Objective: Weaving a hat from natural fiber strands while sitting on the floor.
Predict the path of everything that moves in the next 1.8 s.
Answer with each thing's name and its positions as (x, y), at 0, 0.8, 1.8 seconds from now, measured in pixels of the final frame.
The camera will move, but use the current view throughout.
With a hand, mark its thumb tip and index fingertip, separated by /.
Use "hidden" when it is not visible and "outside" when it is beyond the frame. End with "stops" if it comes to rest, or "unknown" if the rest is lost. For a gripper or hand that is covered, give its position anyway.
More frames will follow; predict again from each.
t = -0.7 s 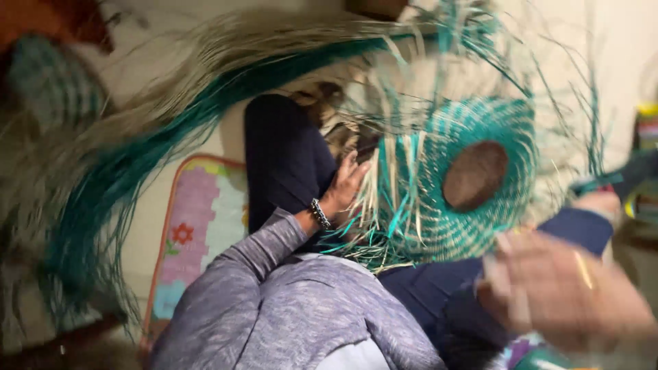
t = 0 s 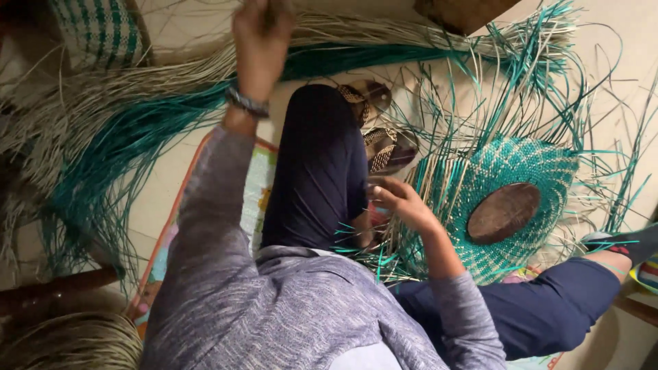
left hand: (270, 9)/(279, 15) (325, 19)/(323, 20) (345, 26)/(342, 29)
right hand: (376, 193)/(367, 184) (352, 191)/(353, 184) (348, 194)/(351, 190)

